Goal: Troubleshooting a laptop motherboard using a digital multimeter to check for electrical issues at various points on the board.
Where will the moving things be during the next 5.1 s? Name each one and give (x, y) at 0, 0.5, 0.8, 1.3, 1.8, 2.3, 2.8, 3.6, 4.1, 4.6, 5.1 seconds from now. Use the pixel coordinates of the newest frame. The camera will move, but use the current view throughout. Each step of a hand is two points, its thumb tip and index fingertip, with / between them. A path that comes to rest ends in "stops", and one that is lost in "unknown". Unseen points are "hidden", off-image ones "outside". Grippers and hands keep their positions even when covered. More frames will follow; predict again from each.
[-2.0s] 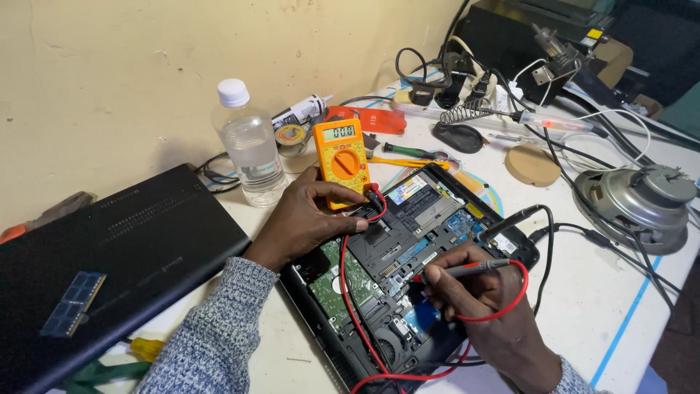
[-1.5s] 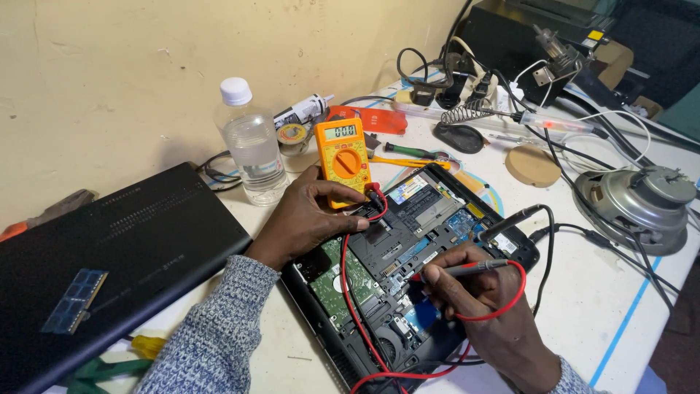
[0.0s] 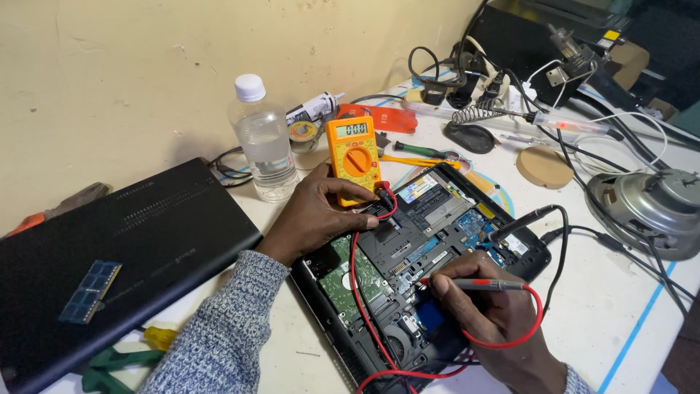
red and grey test probe: (474, 285) (469, 284) (468, 284) (467, 283) (467, 282) (467, 282) (467, 282) (468, 281) (468, 281) (471, 280) (468, 256)
right hand: (441, 283)/(437, 285) (436, 280)/(434, 287) (437, 283)/(433, 286) (434, 282)/(430, 283) (435, 281)/(430, 285) (437, 281)/(432, 282) (436, 280)/(432, 285) (435, 280)/(432, 288) (435, 279)/(432, 284) (438, 279)/(434, 282) (435, 254)/(438, 264)

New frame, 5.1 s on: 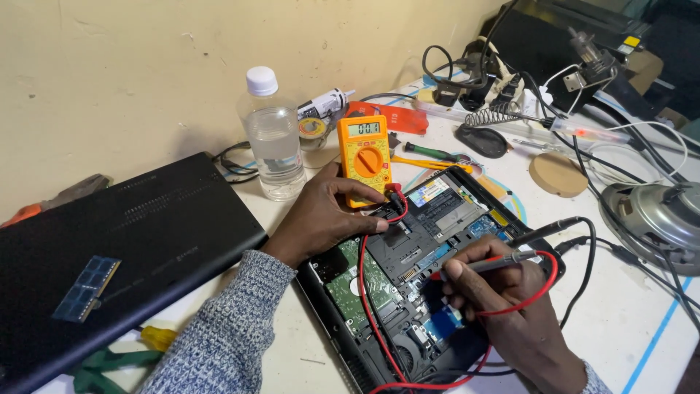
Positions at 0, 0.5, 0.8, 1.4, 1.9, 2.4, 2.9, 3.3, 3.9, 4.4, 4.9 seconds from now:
yellow digital multimeter: (366, 159) (365, 159) (365, 159) (367, 160) (367, 161) (367, 161) (366, 161) (365, 163) (339, 199) (287, 231) (359, 211)
red and grey test probe: (483, 266) (481, 268) (481, 269) (479, 271) (480, 271) (479, 272) (493, 295) (508, 317) (547, 320) (506, 251) (503, 330)
opened laptop with exposed motherboard: (423, 275) (423, 275) (423, 275) (423, 275) (423, 275) (423, 275) (423, 275) (423, 275) (435, 292) (419, 284) (426, 287)
left hand: (387, 225)/(384, 202) (386, 225)/(383, 202) (387, 226)/(383, 204) (387, 226)/(384, 202) (387, 225)/(383, 203) (387, 227)/(383, 203) (387, 227)/(383, 203) (389, 225)/(384, 203) (386, 262)/(372, 232) (362, 285)/(340, 250) (395, 265)/(392, 248)
right hand: (449, 263)/(450, 274) (443, 265)/(446, 280) (445, 267)/(447, 281) (441, 266)/(447, 283) (442, 268)/(447, 285) (443, 267)/(447, 290) (461, 289)/(453, 285) (473, 309)/(470, 306) (513, 321)/(506, 323) (478, 260)/(478, 264) (464, 309)/(469, 302)

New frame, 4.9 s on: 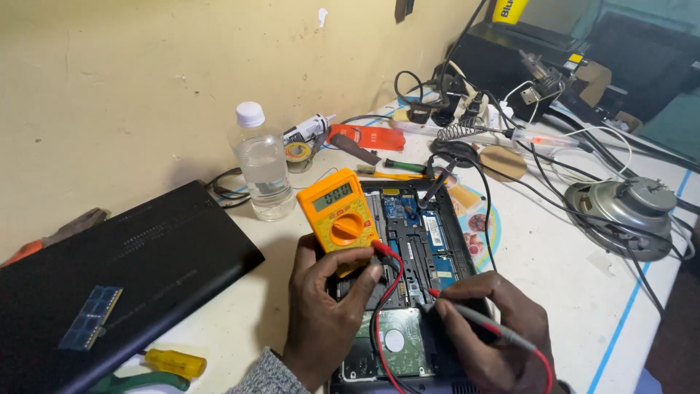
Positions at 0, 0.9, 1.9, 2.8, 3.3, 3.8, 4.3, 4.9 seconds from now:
yellow digital multimeter: (341, 221) (346, 225) (345, 224) (363, 215) stops
red and grey test probe: (477, 317) (454, 332) stops
right hand: (441, 302)/(446, 296) (417, 312)/(420, 311) (422, 313)/(425, 310) (419, 312)/(421, 308) (422, 311)/(423, 320) (417, 311)/(424, 318) stops

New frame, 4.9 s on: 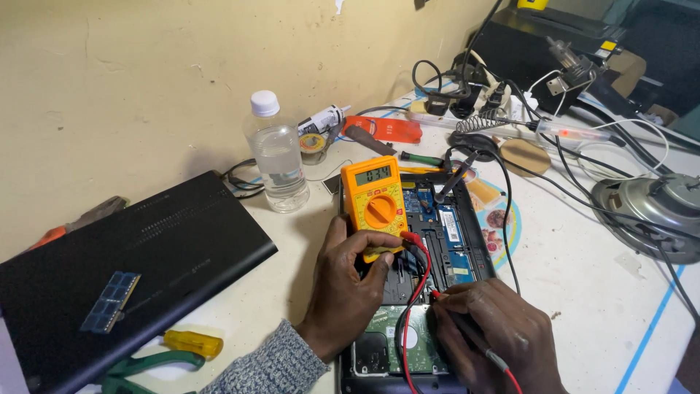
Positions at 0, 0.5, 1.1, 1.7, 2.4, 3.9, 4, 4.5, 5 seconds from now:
yellow digital multimeter: (376, 205) (377, 207) (377, 207) (374, 208) (361, 199) (345, 200) (343, 199) (345, 199) (349, 200)
red and grey test probe: (469, 331) (469, 332) (471, 332) (583, 325) (561, 329) (501, 242) (496, 236) (507, 259) (482, 235)
left hand: (393, 255)/(398, 242) (393, 261)/(398, 243) (394, 261)/(398, 242) (393, 262)/(397, 245) (417, 266)/(387, 240) (394, 245)/(370, 239) (394, 246)/(363, 247) (392, 250)/(368, 239) (396, 251)/(373, 237)
right hand: (434, 309)/(437, 312) (434, 311)/(437, 312) (435, 312)/(439, 313) (539, 297)/(545, 296) (520, 321)/(518, 309) (479, 238)/(473, 229) (473, 232)/(468, 226) (483, 255)/(477, 247) (458, 231)/(452, 237)

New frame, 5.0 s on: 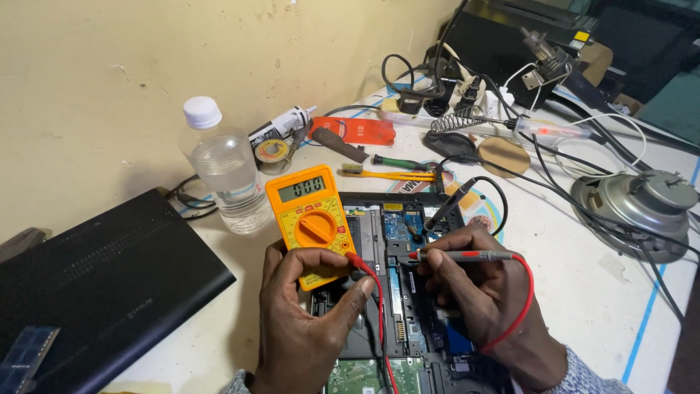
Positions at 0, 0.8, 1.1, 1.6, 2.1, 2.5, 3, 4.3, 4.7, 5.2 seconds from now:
red and grey test probe: (463, 256) (447, 263) (445, 267) (440, 229) (444, 239) (438, 249) stops
right hand: (437, 253)/(430, 258) (421, 265)/(415, 264) (420, 268)/(415, 266) (415, 226)/(420, 243) (417, 235)/(422, 253) (412, 247)/(415, 261) (409, 249)/(413, 266) stops

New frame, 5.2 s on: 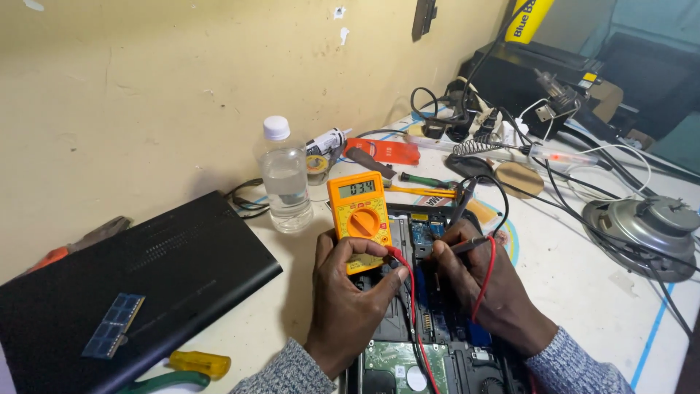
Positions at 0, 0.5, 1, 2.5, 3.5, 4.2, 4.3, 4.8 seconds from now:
red and grey test probe: (458, 247) (460, 249) (460, 248) (460, 248) (462, 249) (474, 247) (476, 254) (473, 268)
right hand: (438, 244)/(438, 263) (439, 246)/(442, 263) (437, 244)/(438, 263) (437, 246)/(441, 264) (438, 247)/(440, 263) (447, 250)/(438, 243) (448, 255)/(438, 249) (445, 267)/(435, 260)

